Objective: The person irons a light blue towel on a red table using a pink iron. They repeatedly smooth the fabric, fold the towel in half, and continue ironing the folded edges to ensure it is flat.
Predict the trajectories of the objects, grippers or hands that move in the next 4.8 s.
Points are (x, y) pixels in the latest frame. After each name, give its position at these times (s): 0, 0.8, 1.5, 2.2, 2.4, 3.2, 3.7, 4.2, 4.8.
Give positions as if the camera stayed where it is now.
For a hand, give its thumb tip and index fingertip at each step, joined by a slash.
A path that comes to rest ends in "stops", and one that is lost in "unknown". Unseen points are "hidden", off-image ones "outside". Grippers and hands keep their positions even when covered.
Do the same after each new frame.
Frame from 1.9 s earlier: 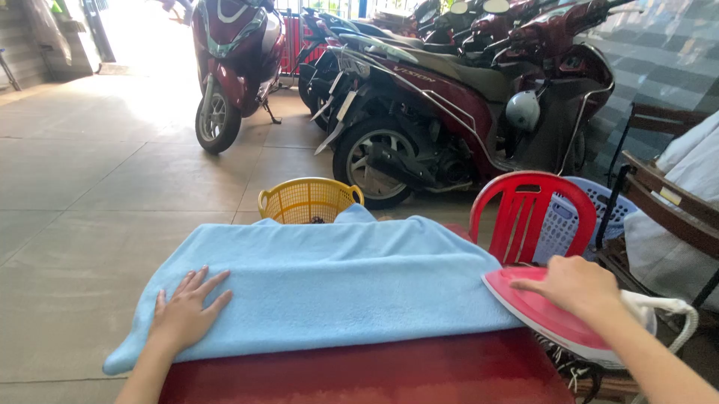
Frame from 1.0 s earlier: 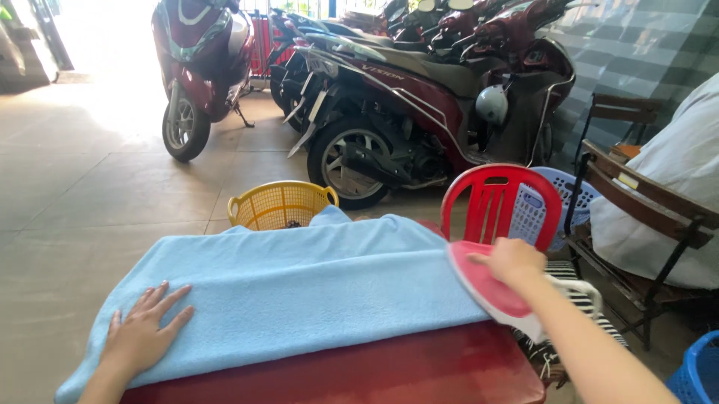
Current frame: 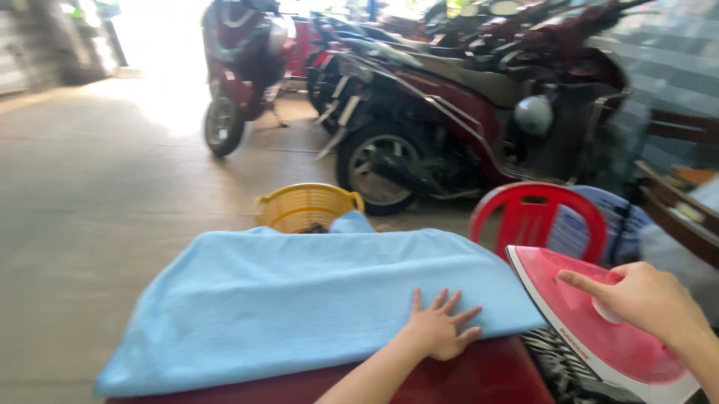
light blue towel: (320, 303) (377, 292) (373, 301) (370, 290) (362, 292) stops
pink iron: (601, 325) (310, 308) (286, 316) (243, 325) (214, 343) (184, 351) (198, 322) (175, 363) (218, 309)
left hand: (482, 328)/(480, 307) (163, 316)/(154, 294) (150, 317)/(129, 300) (128, 346)/(128, 375) (124, 349)/(130, 368) (113, 360)/(85, 390) (115, 361)/(105, 383) (114, 363)/(118, 362) (108, 364)/(117, 364)
right hand: (559, 267)/(611, 313) (276, 290)/(325, 287) (245, 301)/(301, 292) (208, 316)/(261, 303) (186, 347)/(239, 320) (150, 360)/(211, 324) (146, 310)/(206, 291) (141, 374)/(206, 334) (169, 294)/(222, 281)

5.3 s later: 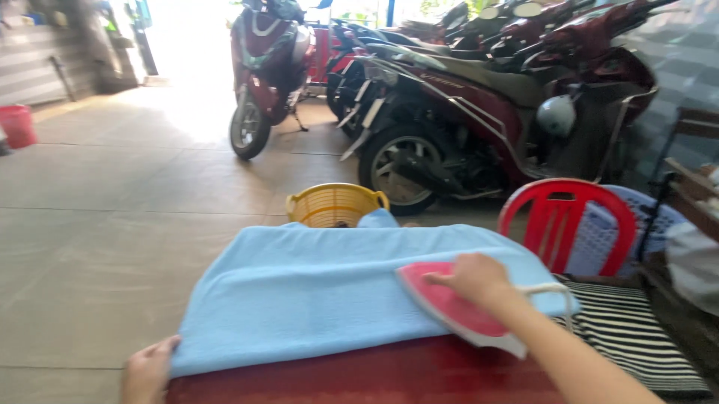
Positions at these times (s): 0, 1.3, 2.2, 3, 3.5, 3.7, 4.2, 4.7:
light blue towel: (365, 294) (350, 292) (360, 293) (349, 277) (346, 305) (345, 292) (358, 230) (355, 308)
pink iron: (461, 303) (598, 307) (592, 322) stops
left hand: (177, 340)/(171, 346) (204, 287)/(194, 283) (211, 281)/(209, 257) (150, 283)/(163, 262) (89, 318)/(100, 295) (104, 263)/(106, 246) (121, 242)/(119, 228) (112, 328)/(122, 320)
right hand: (422, 277)/(463, 281) (557, 327)/(562, 335) (530, 237)/(531, 244) (542, 236)/(524, 218) (625, 328)/(596, 302) (622, 289)/(597, 275) (601, 263)/(599, 250) (598, 313)/(577, 295)

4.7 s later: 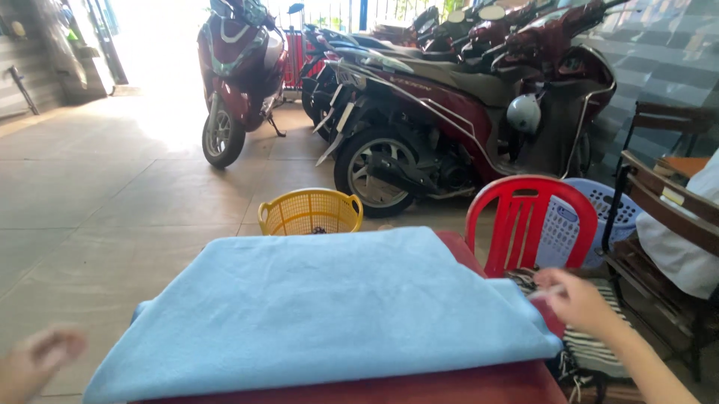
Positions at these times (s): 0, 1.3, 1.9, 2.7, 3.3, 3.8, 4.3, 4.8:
light blue towel: (326, 309) (351, 307) (341, 309) (329, 310) (329, 311) (335, 307) (332, 303) (339, 302)
left hand: (72, 345)/(84, 337) (144, 298)/(126, 282) (143, 309)/(139, 303) (126, 324)/(124, 311) (131, 324)/(130, 312) (157, 278)/(153, 289) (162, 277)/(157, 290) (181, 269)/(172, 280)
right hand: (554, 297)/(535, 282) (504, 271)/(513, 267) (511, 287)/(522, 304) (544, 307)/(543, 329) (553, 345)/(565, 349) (474, 254)/(500, 280) (481, 257)/(504, 254) (492, 266)/(496, 260)

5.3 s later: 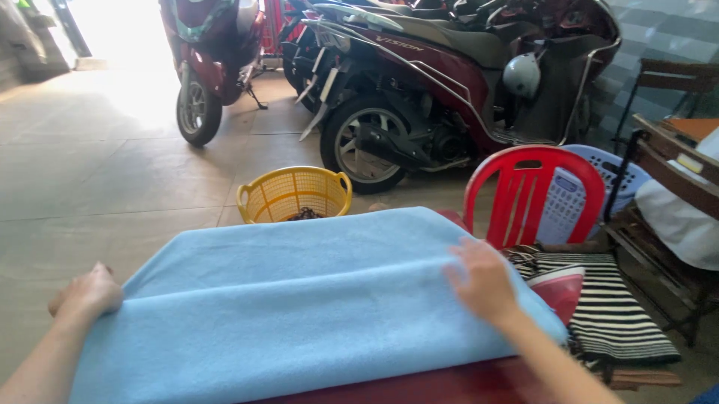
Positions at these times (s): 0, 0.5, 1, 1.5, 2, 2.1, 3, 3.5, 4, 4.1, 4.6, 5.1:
light blue towel: (315, 305) (305, 309) (311, 300) (304, 304) (305, 310) (299, 308) (298, 314) (313, 305) (304, 309) (305, 309) (300, 311) (310, 309)
pink iron: (558, 294) (558, 294) (558, 294) (559, 287) (539, 310) (486, 328) (658, 360) (485, 314) (442, 323) (438, 318) (418, 348) (407, 361)
left hand: (105, 288)/(110, 277) (402, 321)/(403, 288) (218, 287)/(197, 278) (396, 300)/(392, 268) (407, 321)/(381, 278) (402, 324)/(378, 279) (403, 327)/(378, 283) (324, 309)/(318, 280) (314, 318)/(308, 289) stops
right hand: (447, 267)/(450, 249) (425, 301)/(433, 271) (577, 307)/(602, 318) (547, 289)/(550, 297) (487, 249)/(527, 275) (443, 272)/(474, 283) (574, 296)/(629, 304) (448, 263)/(477, 267) (407, 286)/(444, 278) (399, 279)/(438, 278) (399, 297)/(431, 303) (389, 317)/(419, 316)

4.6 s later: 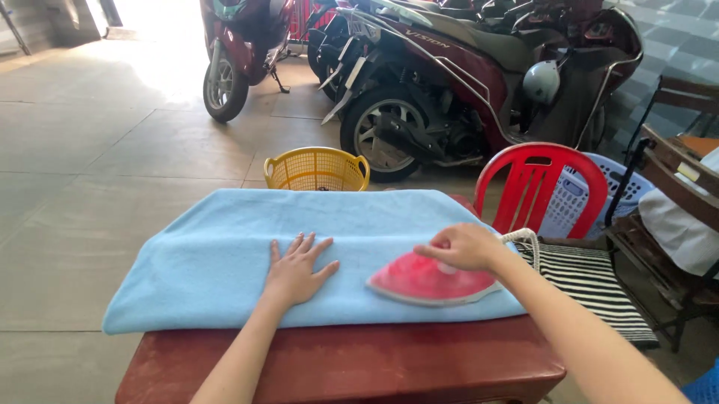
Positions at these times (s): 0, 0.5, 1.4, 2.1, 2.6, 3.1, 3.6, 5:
light blue towel: (326, 260) (334, 259) (337, 259) (342, 257) (341, 256) (349, 262) (350, 261) (335, 263)
pink iron: (433, 278) (423, 288) (407, 266) (379, 287) (362, 281) (341, 265) (344, 251) (406, 262)
left hand: (338, 263)/(332, 243) (337, 264)/(331, 244) (292, 261)/(292, 243) (253, 268)/(251, 246) (254, 267)/(251, 246) (253, 267)/(245, 244) (252, 268)/(249, 247) (296, 255)/(289, 237)
right hand: (416, 250)/(441, 261) (405, 266)/(430, 272) (391, 227)/(415, 247) (359, 259)/(383, 264) (341, 255)/(369, 260) (308, 235)/(351, 244) (300, 233)/(346, 232) (384, 242)/(410, 241)

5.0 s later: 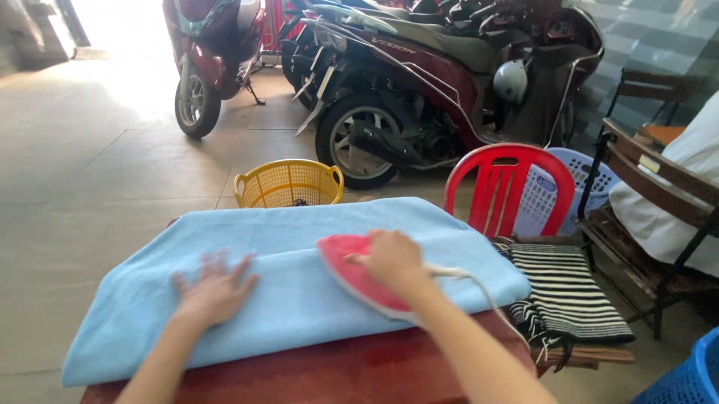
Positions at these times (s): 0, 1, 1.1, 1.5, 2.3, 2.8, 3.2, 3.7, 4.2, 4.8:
light blue towel: (303, 281) (305, 280) (305, 280) (315, 273) (311, 274) (317, 279) (308, 269) (309, 276) (284, 285) (282, 287)
pink iron: (371, 275) (507, 249) (439, 248) (277, 287) (256, 273) (219, 283) (196, 273) (159, 295) (149, 305) (138, 344)
left hand: (256, 277)/(251, 258) (151, 297)/(128, 277) (130, 299)/(108, 286) (105, 320)/(115, 339) (100, 325)/(113, 330) (116, 266)/(119, 278) (119, 267)/(130, 273) (120, 275)/(117, 282) (65, 349)/(81, 320) outside/(54, 376)
right hand: (344, 257)/(373, 253) (471, 220)/(510, 221) (400, 226)/(435, 208) (239, 283)/(284, 269) (211, 262)/(261, 247) (182, 287)/(229, 259) (147, 274)/(197, 256) (110, 303)/(164, 274) (101, 312)/(159, 287) (108, 361)/(163, 310)

